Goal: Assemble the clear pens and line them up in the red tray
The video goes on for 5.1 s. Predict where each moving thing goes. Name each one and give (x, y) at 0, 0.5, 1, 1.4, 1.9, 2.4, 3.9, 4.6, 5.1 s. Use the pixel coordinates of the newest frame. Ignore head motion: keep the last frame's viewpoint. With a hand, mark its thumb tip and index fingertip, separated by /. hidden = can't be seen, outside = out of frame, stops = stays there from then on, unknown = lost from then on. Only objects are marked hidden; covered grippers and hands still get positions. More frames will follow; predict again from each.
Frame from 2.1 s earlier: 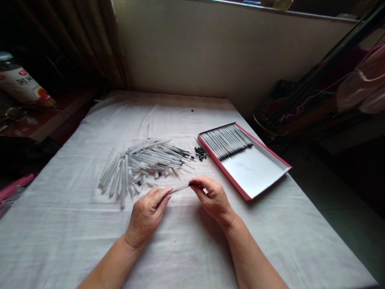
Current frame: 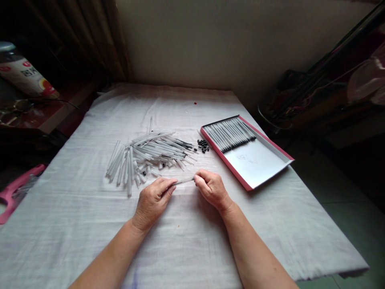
clear pen: (183, 181) (182, 180) (185, 178) (189, 174) (201, 160) (204, 156) (185, 175) (183, 179) (247, 131)
left hand: (174, 188)/(178, 181) (173, 186)/(178, 181) (175, 186)/(177, 178) (179, 181)/(178, 180) (175, 163)/(181, 161) (184, 163)/(185, 160) (171, 179)/(173, 175) (174, 181)/(174, 178) (171, 173)/(169, 163)
right hand: (195, 176)/(196, 186) (195, 178)/(191, 176) (199, 171)/(200, 181) (205, 167)/(202, 173) (213, 162)/(209, 163) (215, 160)/(211, 161) (201, 172)/(197, 175) (193, 179)/(188, 178) (248, 133)/(246, 133)

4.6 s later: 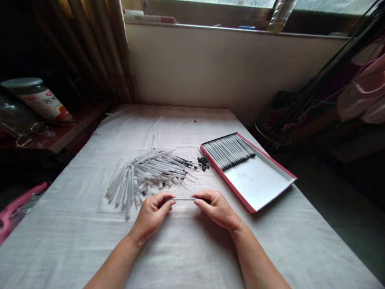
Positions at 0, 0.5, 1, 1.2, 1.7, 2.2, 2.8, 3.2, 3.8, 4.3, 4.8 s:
clear pen: (184, 198) (247, 148) (244, 142) (244, 142) hidden hidden hidden hidden hidden hidden hidden
thin black ink refill: hidden hidden hidden hidden hidden hidden hidden (193, 172) (209, 175) (211, 180) (210, 180)
left hand: (174, 201)/(175, 198) (171, 193)/(170, 182) (172, 194)/(174, 191) (172, 194)/(174, 191) (168, 191)/(171, 195) (166, 192)/(169, 196) (170, 200)/(171, 186) (168, 197)/(172, 189) stops
right hand: (194, 199)/(189, 198) (247, 151)/(245, 150) (244, 146)/(246, 144) (247, 146)/(247, 144) (205, 154)/(201, 153) (187, 166)/(185, 165) (197, 193)/(194, 191) (200, 179)/(198, 176) (226, 173)/(224, 173) (238, 173)/(238, 173) (236, 173)/(237, 173)

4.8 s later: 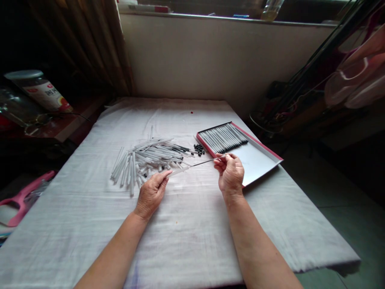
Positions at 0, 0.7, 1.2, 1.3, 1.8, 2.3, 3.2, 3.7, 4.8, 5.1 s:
clear pen: (176, 172) (179, 173) (170, 168) (170, 167) (174, 171) (180, 173) (182, 179) stops
small black pen tip: hidden hidden hidden hidden (196, 156) (194, 169) (194, 177) stops
left hand: (167, 179)/(172, 172) (170, 181)/(172, 177) (166, 176)/(167, 174) (166, 175)/(167, 173) (168, 178)/(169, 175) (171, 181)/(172, 177) stops
right hand: (226, 154)/(227, 155) (192, 166)/(190, 167) (198, 153)/(190, 149) (196, 153)/(190, 151) (195, 156)/(195, 154) (193, 170)/(192, 168) (193, 172)/(198, 187) (195, 175)/(193, 176) (195, 175)/(193, 173) (195, 174)/(195, 181)

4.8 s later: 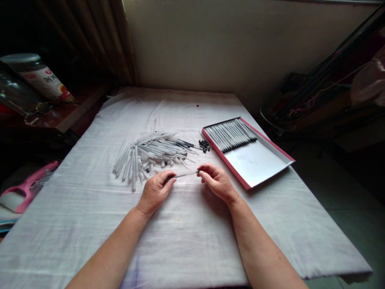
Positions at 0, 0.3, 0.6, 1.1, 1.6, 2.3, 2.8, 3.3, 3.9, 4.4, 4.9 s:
clear pen: (185, 174) (185, 175) (186, 175) (186, 175) (186, 176) (185, 175) (195, 168) (187, 169) (186, 175) (187, 179) (202, 153)
clear pen cap with black end: hidden hidden hidden hidden hidden hidden hidden (164, 171) (169, 179) hidden hidden
left hand: (174, 179)/(176, 176) (174, 180)/(176, 176) (174, 179)/(176, 176) (175, 180)/(177, 176) (175, 180)/(177, 177) (178, 182)/(179, 179) (155, 173)/(160, 167) (167, 176)/(167, 171) (173, 182)/(172, 178) (173, 183)/(173, 183) (172, 175)/(171, 165)
right hand: (199, 172)/(197, 170) (199, 171)/(199, 179) (199, 172)/(198, 176) (199, 172)/(199, 176) (197, 172)/(195, 174) (194, 172)/(192, 170) (207, 165)/(206, 164) (204, 167)/(202, 166) (200, 174)/(198, 173) (198, 178)/(194, 179) (212, 156)/(208, 156)

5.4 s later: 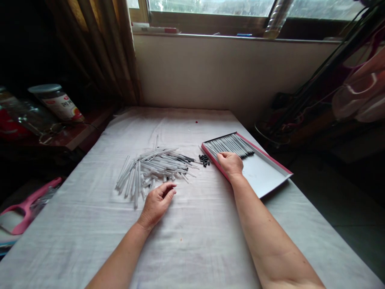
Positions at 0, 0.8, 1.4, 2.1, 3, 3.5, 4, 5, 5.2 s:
clear pen: hidden hidden hidden (175, 182) (178, 181) (178, 183) (182, 185) (180, 184) (183, 186)
thin black ink refill: hidden hidden (186, 157) (192, 163) (208, 173) (209, 173) hidden hidden hidden
right hand: (218, 155)/(217, 157) (196, 161)/(193, 160) (193, 155)/(192, 156) (200, 170)/(199, 167) (230, 168)/(229, 168) (231, 167)/(230, 168) (195, 181)/(194, 181) (199, 179)/(196, 178) (199, 183)/(198, 180)

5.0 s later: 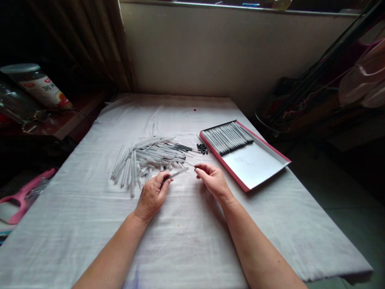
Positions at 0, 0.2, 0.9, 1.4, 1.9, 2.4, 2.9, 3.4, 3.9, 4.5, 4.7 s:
clear pen: (177, 173) (180, 175) (182, 176) (182, 177) (183, 178) (183, 176) (184, 175) stops
small black pen tip: (196, 169) (195, 172) (193, 174) (193, 175) (194, 176) (199, 174) stops
right hand: (196, 168)/(193, 167) (196, 172)/(195, 169) (194, 176)/(191, 171) (195, 177)/(191, 174) (195, 177)/(192, 177) (200, 172)/(198, 177) (201, 171)/(201, 184) (200, 173)/(199, 177) (200, 172)/(204, 186) (199, 173)/(200, 181) (201, 171)/(201, 181)

